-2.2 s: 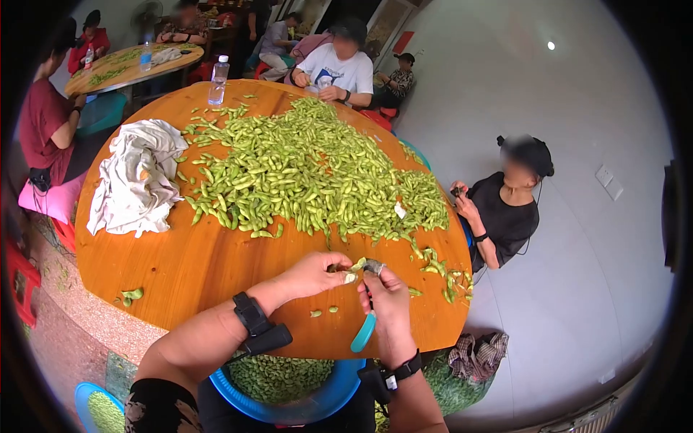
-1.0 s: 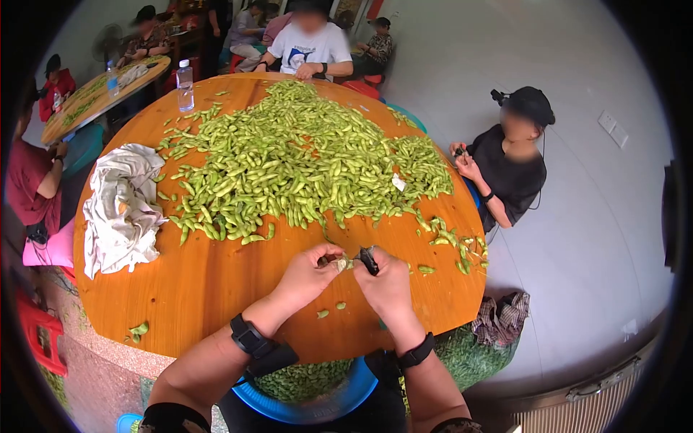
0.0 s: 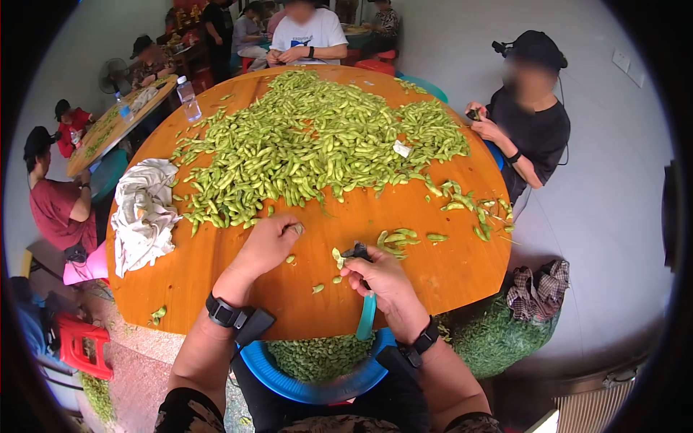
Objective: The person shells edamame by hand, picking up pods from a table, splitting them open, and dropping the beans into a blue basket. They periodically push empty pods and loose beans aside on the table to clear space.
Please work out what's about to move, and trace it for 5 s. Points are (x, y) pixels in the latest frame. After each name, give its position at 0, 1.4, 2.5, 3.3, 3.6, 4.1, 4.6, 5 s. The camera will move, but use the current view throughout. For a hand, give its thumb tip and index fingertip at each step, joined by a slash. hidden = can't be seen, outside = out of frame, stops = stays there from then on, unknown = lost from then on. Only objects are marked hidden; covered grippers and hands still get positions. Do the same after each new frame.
shelling tool with teal handle: (368, 294) (437, 282) (381, 285) (371, 280) (376, 278) (367, 282) (367, 277) (368, 271)
green edamame pod: (338, 258) (388, 267) hidden hidden hidden hidden hidden hidden
green edamame pod: hidden hidden (343, 244) (335, 238) (337, 235) (328, 239) (332, 232) (329, 222)
left hand: (298, 231)/(301, 234) (295, 247)/(289, 241) (337, 256)/(348, 235) (330, 243)/(342, 232) (330, 237)/(341, 231) (319, 239)/(328, 230) (326, 235)/(334, 224) (330, 237)/(335, 218)
right hand: (348, 261)/(348, 261) (421, 243)/(422, 248) (355, 254)/(355, 264) (348, 247)/(343, 248) (350, 246)/(343, 244) (339, 250)/(332, 244) (343, 244)/(337, 237) (347, 228)/(344, 229)

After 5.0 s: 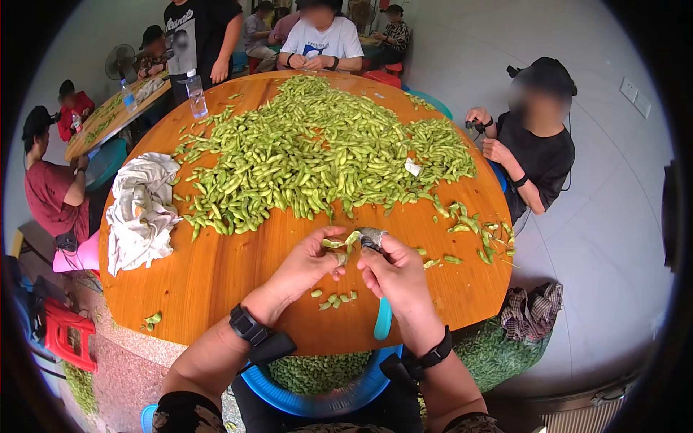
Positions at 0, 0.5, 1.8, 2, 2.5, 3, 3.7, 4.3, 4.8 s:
shelling tool with teal handle: (382, 292) (385, 298) (377, 303) (383, 301) (396, 291) (387, 291) (376, 298) (376, 297) (400, 292)
green edamame pod: (343, 240) (355, 242) (349, 252) (349, 251) (356, 250) (344, 245) (344, 252) (341, 247) (367, 243)
left hand: (342, 255)/(347, 235) (345, 257)/(354, 244) (341, 262)/(349, 256) (341, 257)/(348, 253) (349, 261)/(357, 246) (342, 252)/(349, 239) (338, 264)/(348, 242) (334, 251)/(348, 243) (325, 257)/(342, 248)
right hand: (363, 249)/(360, 249) (362, 261)/(358, 264) (357, 266)/(351, 265) (361, 265)/(353, 263) (374, 267)/(370, 263) (364, 264)/(358, 262) (354, 266)/(347, 263) (351, 262)/(344, 261) (393, 251)/(384, 241)

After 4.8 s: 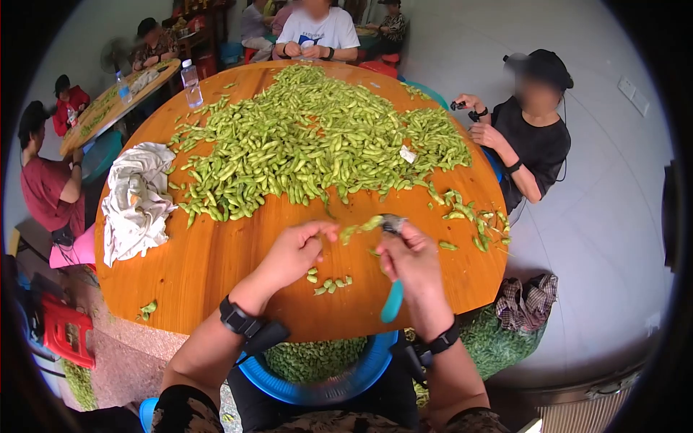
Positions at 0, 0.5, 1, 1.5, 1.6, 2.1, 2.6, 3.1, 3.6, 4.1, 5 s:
shelling tool with teal handle: (395, 276) (453, 271) (437, 274) (409, 254) (390, 257) (385, 274) (378, 278) (379, 284) (387, 288) (396, 291) (403, 325)
green edamame pod: hidden hidden hidden hidden (351, 237) (346, 233) (346, 234) (348, 243) (351, 241) (358, 257) (372, 288)
left hand: (320, 242)/(337, 233) (308, 201)/(318, 195) (328, 186)/(319, 179) (351, 227)/(356, 215) (354, 246)/(357, 235) (342, 234)/(353, 224) (335, 242)/(351, 223) (341, 250)/(353, 229) (348, 247)/(360, 239) (341, 258)/(357, 245) (368, 291)/(384, 278)
right hand: (388, 235)/(379, 225) (448, 261)/(446, 250) (430, 267)/(428, 258) (397, 248)/(400, 246) (379, 248)/(383, 246) (365, 250)/(359, 246) (356, 248)/(352, 253) (357, 254)/(354, 261) (364, 253)/(357, 252) (376, 263)/(368, 258) (380, 299)/(375, 298)

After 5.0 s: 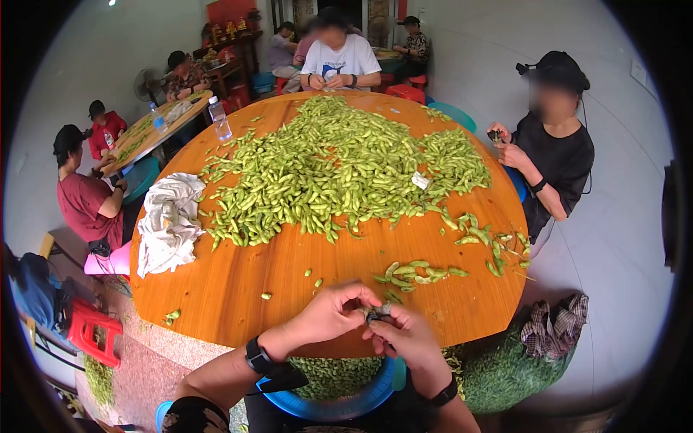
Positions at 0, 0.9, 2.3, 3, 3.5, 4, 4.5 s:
shelling tool with teal handle: (394, 350) (437, 314) (378, 294) (374, 298) (374, 298) (376, 298) (385, 302)
green edamame pod: hidden hidden (345, 250) (345, 259) (346, 255) (355, 250) (359, 262)
left hand: (362, 314)/(377, 303) (321, 272)/(332, 264) (340, 261)/(348, 248) (342, 264)/(348, 254) (336, 250)/(347, 250) (339, 246)/(348, 245) (345, 258)/(354, 253)
right hand: (373, 323)/(369, 321) (429, 308)/(431, 300) (356, 264)/(354, 268) (354, 263)/(351, 268) (357, 263)/(352, 263) (369, 259)/(365, 256) (367, 268)/(367, 274)

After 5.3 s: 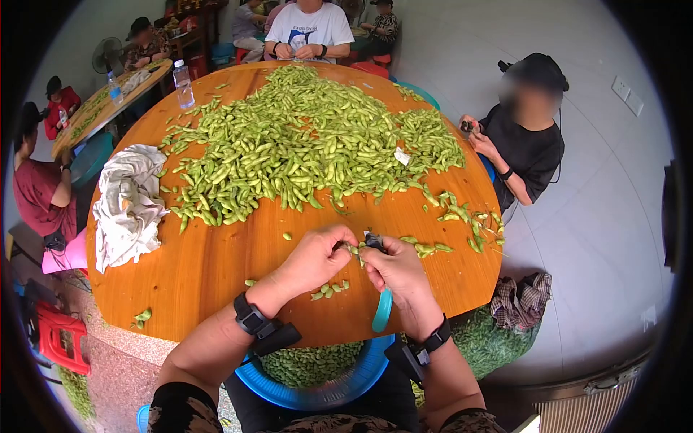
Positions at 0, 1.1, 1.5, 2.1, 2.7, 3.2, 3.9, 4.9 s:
shelling tool with teal handle: (384, 284) (423, 300) (431, 293) (390, 300) (379, 303) (380, 303) (422, 302) (386, 303)
green edamame pod: (355, 251) (391, 273) (392, 274) hidden hidden hidden hidden hidden
green edamame pod: hidden hidden hidden (358, 250) (356, 255) (352, 248) (392, 274) hidden
left hand: (344, 247)/(351, 245) (338, 272)/(344, 272) (308, 207)/(316, 202) (349, 256)/(359, 249) (344, 267)/(357, 245) (344, 247)/(354, 248) (317, 256)/(326, 248) (348, 265)/(361, 249)
right hand: (363, 249)/(370, 259) (406, 270)/(406, 278) (417, 271)/(412, 266) (371, 269)/(362, 268) (366, 265)/(362, 266) (367, 263)/(359, 260) (411, 279)/(407, 278) (367, 269)/(361, 275)

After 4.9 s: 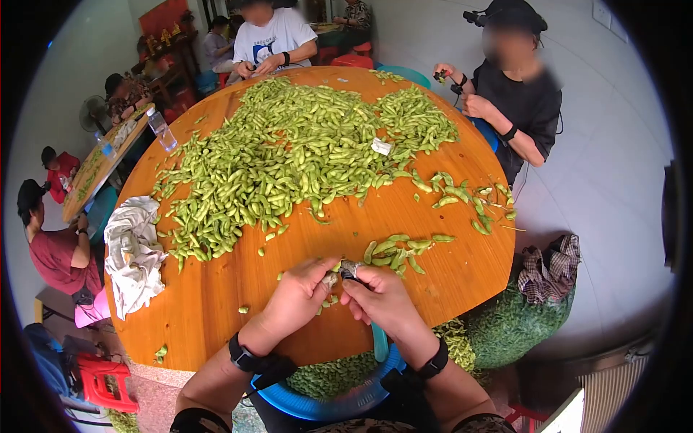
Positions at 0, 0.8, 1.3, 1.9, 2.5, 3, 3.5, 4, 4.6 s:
shelling tool with teal handle: (372, 315) (369, 311) (369, 313) (355, 316) (371, 316) (427, 305) (374, 307) (367, 307) (359, 307)
left hand: (329, 280)/(339, 261) (325, 270)/(334, 259) (320, 278)/(327, 256) (320, 274)/(323, 261) (315, 291)/(321, 271) (264, 225)/(274, 217) (312, 262)/(317, 253) (321, 274)/(334, 252) (315, 274)/(326, 249)
right hand: (346, 283)/(342, 289) (342, 277)/(334, 274) (346, 274)/(337, 269) (335, 277)/(329, 279) (348, 287)/(341, 287) (412, 282)/(413, 283) (349, 277)/(342, 273) (336, 275)/(332, 279) (331, 272)/(328, 276)

